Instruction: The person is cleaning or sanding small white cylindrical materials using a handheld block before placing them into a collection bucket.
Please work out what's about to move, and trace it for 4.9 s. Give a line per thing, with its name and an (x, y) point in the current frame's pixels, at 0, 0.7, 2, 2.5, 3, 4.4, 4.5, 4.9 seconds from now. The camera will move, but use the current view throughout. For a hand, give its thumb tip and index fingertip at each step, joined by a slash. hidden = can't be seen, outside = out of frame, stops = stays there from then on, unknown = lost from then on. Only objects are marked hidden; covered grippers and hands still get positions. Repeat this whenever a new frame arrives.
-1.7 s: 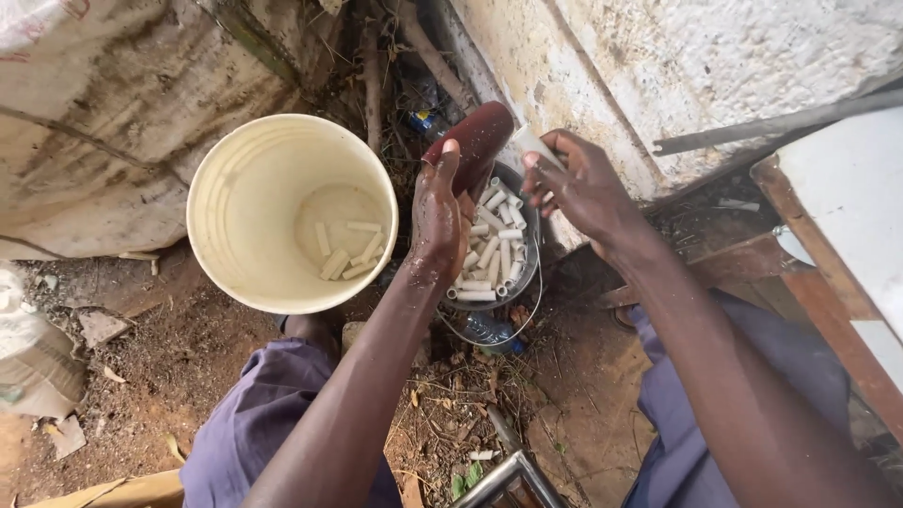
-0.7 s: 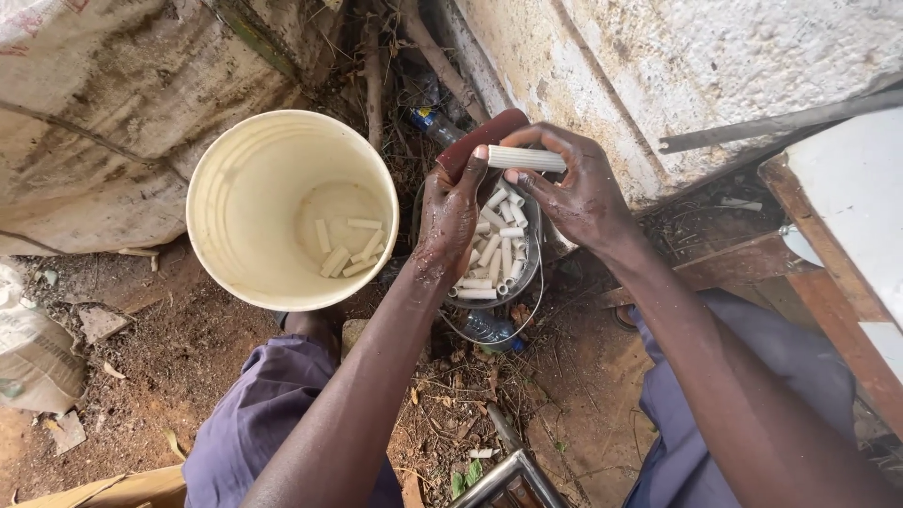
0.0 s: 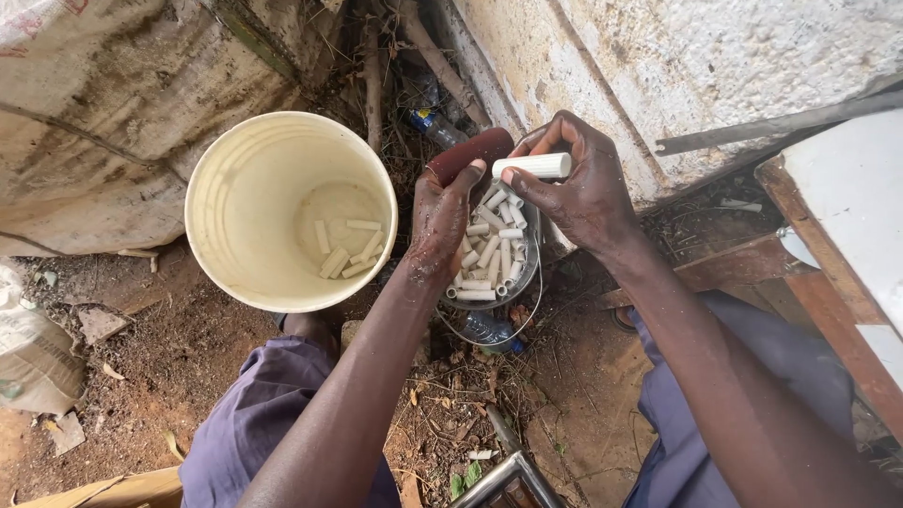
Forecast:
dark red sandpaper: (473, 152) (481, 135) (481, 144) (482, 146) (492, 155) (503, 152) (507, 149) (499, 150)
short white plastic tube: (532, 167) (512, 157) (536, 158) (515, 177) (545, 171) (553, 162) (536, 181) (563, 152)
left hand: (499, 156)/(501, 138) (465, 136)/(475, 137) (455, 140)/(464, 146) (461, 141)/(478, 145) (471, 156)/(483, 154) (490, 148)/(494, 148) (506, 158)/(504, 160) (500, 149)/(494, 147)
right hand: (504, 173)/(527, 159) (522, 162)/(512, 168) (536, 135)/(520, 164) (502, 193)/(505, 191) (555, 144)/(529, 184) (543, 167)/(548, 159) (512, 188)/(516, 180) (550, 152)/(556, 147)

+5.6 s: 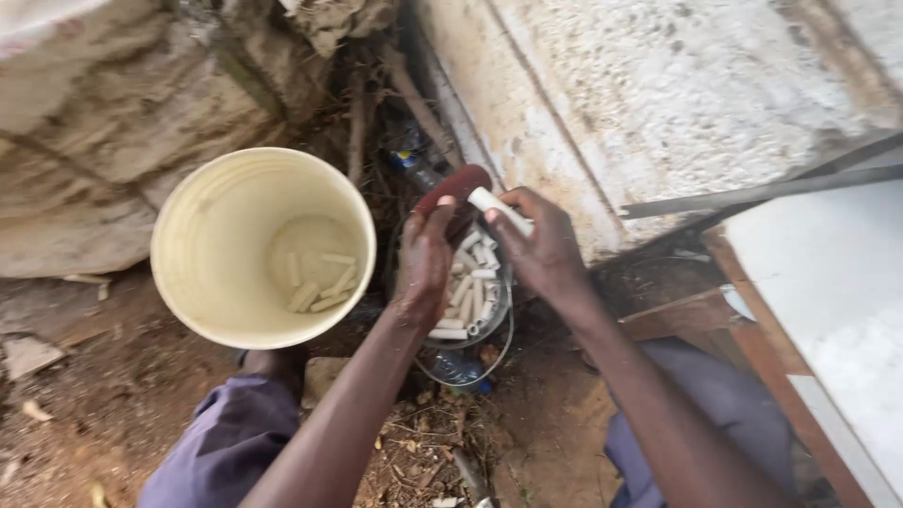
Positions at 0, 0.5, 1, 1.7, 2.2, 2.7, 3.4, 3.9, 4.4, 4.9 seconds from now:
short white plastic tube: (501, 212) (477, 217) (500, 216) (500, 198) (520, 198) (508, 206) (501, 201) (525, 200) (485, 210) (508, 197)
left hand: (455, 197)/(461, 179) (434, 187)/(466, 182) (455, 214)/(468, 193) (467, 202)/(470, 191) (464, 226)/(468, 229) (456, 225)/(469, 193) (457, 217)/(476, 204) (464, 202)/(455, 204) (441, 206)/(450, 207) (436, 187)/(432, 197)
right hand: (477, 217)/(480, 210) (469, 232)/(471, 220) (484, 215)/(483, 220) (503, 190)/(493, 208) (501, 199)/(511, 204) (497, 210)/(495, 196) (507, 202)/(491, 206) (527, 181)/(501, 213) (474, 218)/(480, 225) (511, 183)/(485, 200)

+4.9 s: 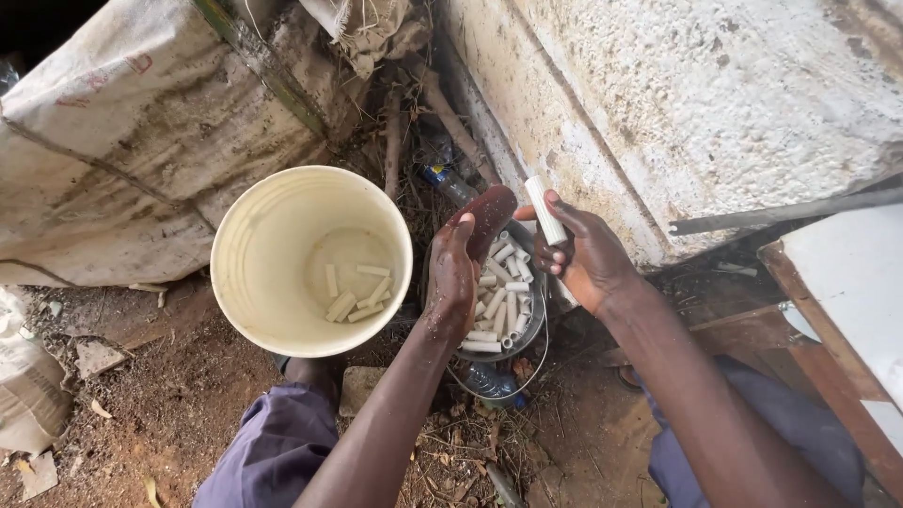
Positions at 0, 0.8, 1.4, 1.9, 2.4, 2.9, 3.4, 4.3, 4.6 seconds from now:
dark red sandpaper: (487, 216) (491, 217) (484, 205) (490, 212) (495, 206) (472, 246) hidden hidden hidden
short white plastic tube: (545, 210) (544, 219) (519, 243) (533, 220) (528, 229) (518, 262) (512, 273) (503, 288) (505, 268)
left hand: (475, 202)/(468, 211) (470, 196)/(479, 202) (467, 214)/(477, 214) (472, 216)/(486, 224) (474, 230)/(483, 223) (473, 259)/(474, 246) (485, 321)/(475, 320) (475, 298)/(477, 295) (484, 297)/(484, 303)
right hand: (549, 198)/(521, 214) (524, 226)/(523, 213) (505, 248)/(502, 242) (524, 223)/(537, 221) (547, 213)/(522, 248) (501, 262)/(516, 273) (499, 302)/(507, 308) (489, 281)/(487, 293) (494, 275)/(493, 278)

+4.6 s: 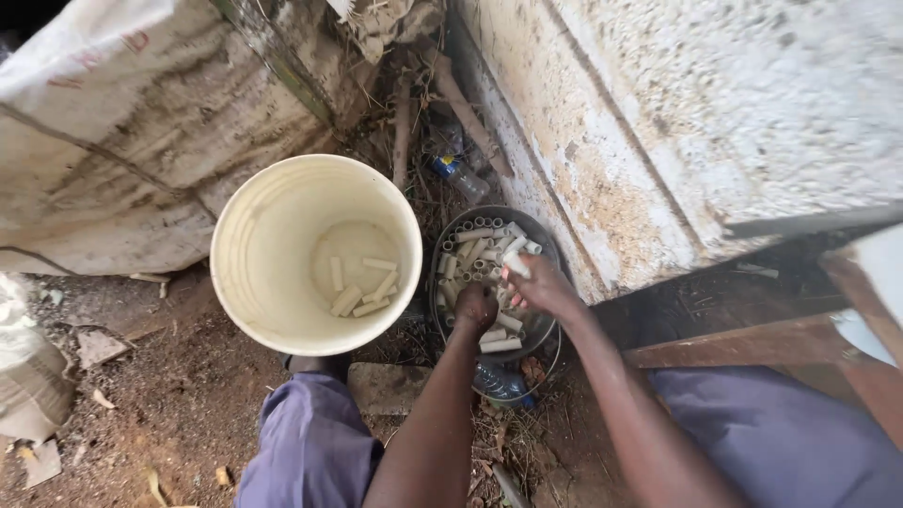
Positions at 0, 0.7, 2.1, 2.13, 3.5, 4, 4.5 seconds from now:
short white plastic tube: (518, 265) (521, 228) (478, 230) (481, 229) (487, 215) (490, 218) (499, 230)
left hand: (493, 294)/(493, 300) (501, 208)/(505, 210) (448, 198)/(497, 195) (447, 194)/(498, 192) (458, 194)/(501, 178) (436, 182)/(500, 180) (452, 183)/(512, 194)
right hand: (506, 273)/(504, 276) (528, 230)/(520, 200) (500, 229)/(492, 225) (497, 233)/(487, 230) (503, 251)/(489, 227) (489, 268)/(476, 270) (510, 251)/(493, 249)

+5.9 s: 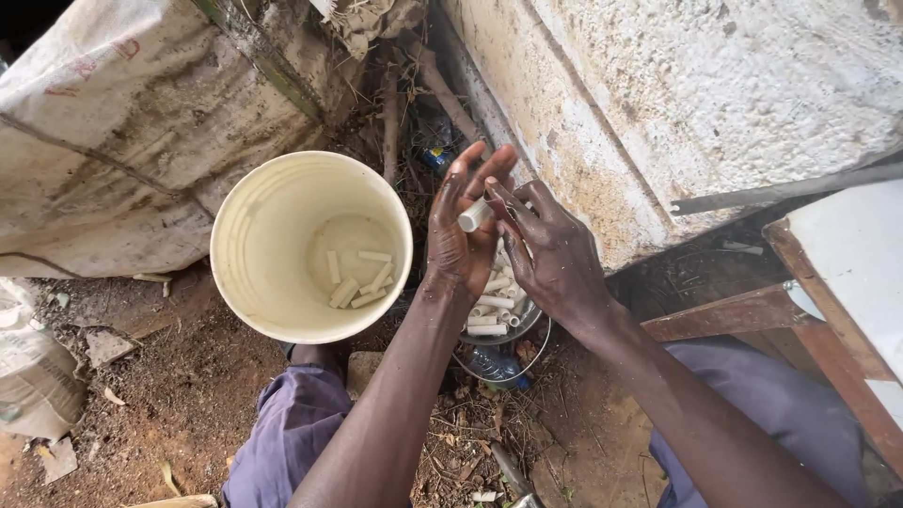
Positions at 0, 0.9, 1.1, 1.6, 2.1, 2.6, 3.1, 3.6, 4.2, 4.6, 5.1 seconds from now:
dark red sandpaper: hidden hidden hidden hidden hidden hidden hidden (553, 173) (568, 183) (565, 176) (554, 182)
short white plastic tube: (477, 214) (484, 210) (484, 213) (485, 212) (483, 214) (478, 209) (487, 209) (495, 206) (505, 209) (510, 213) (498, 202)
left hand: (458, 164)/(477, 142) (409, 167)/(488, 145) (412, 164)/(476, 133) (417, 157)/(455, 133) (404, 165)/(439, 134) (395, 168)/(433, 133) (423, 156)/(444, 122) (431, 151)/(455, 122) (440, 176)/(514, 154) (484, 165)/(536, 167) (453, 169)/(507, 173)
right hand: (508, 227)/(488, 188) (465, 233)/(457, 222) (506, 215)/(491, 203) (513, 209)/(498, 209) (512, 211)/(495, 205) (498, 230)/(471, 207) (491, 253)/(472, 229) (545, 197)/(548, 163) (533, 193)/(550, 181) (524, 198)/(546, 177) (530, 185)/(528, 176)

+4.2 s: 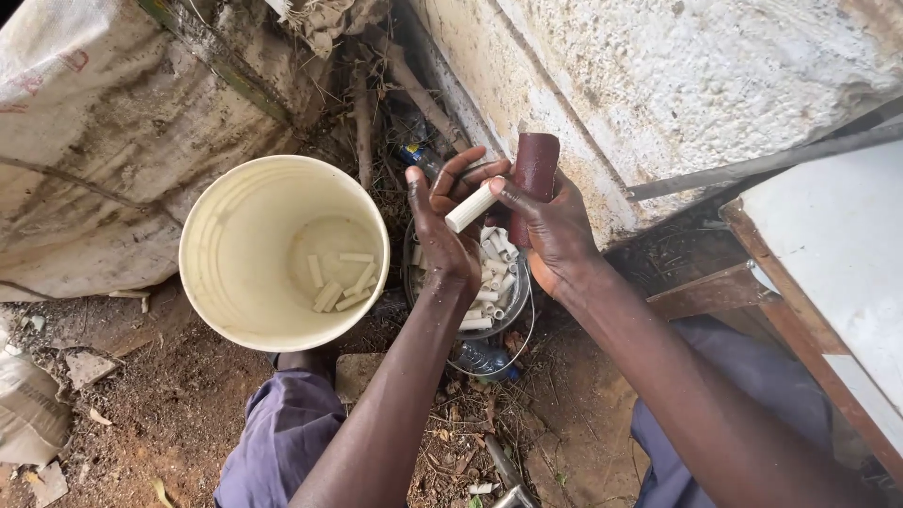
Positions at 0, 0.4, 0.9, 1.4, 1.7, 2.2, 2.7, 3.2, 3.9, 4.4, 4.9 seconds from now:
dark red sandpaper: (533, 176) (530, 170) (518, 177) (497, 189) (485, 197) (488, 194) (492, 192) (495, 189) hidden hidden hidden
short white plastic tube: (473, 206) (477, 210) (466, 200) (460, 204) (450, 206) (445, 202) (453, 191) (462, 196) (464, 190) hidden hidden
left hand: (403, 177)/(478, 149) (446, 163)/(501, 162) (416, 168)/(474, 169) (409, 159)/(447, 144) (394, 167)/(438, 145) (386, 180)/(429, 156) (398, 169)/(450, 150) (413, 171)/(472, 143) (414, 168)/(480, 155) (458, 284)/(454, 275) (460, 269)/(457, 259)
right hand: (499, 189)/(517, 176) (490, 194)/(511, 172) (494, 180)/(493, 172) (483, 191)/(480, 159) (470, 206)/(460, 188) (463, 213)/(458, 209) (452, 234)/(434, 224) (489, 198)/(470, 169) (447, 237)/(435, 206) (478, 286)/(484, 283) (479, 280)/(481, 280)

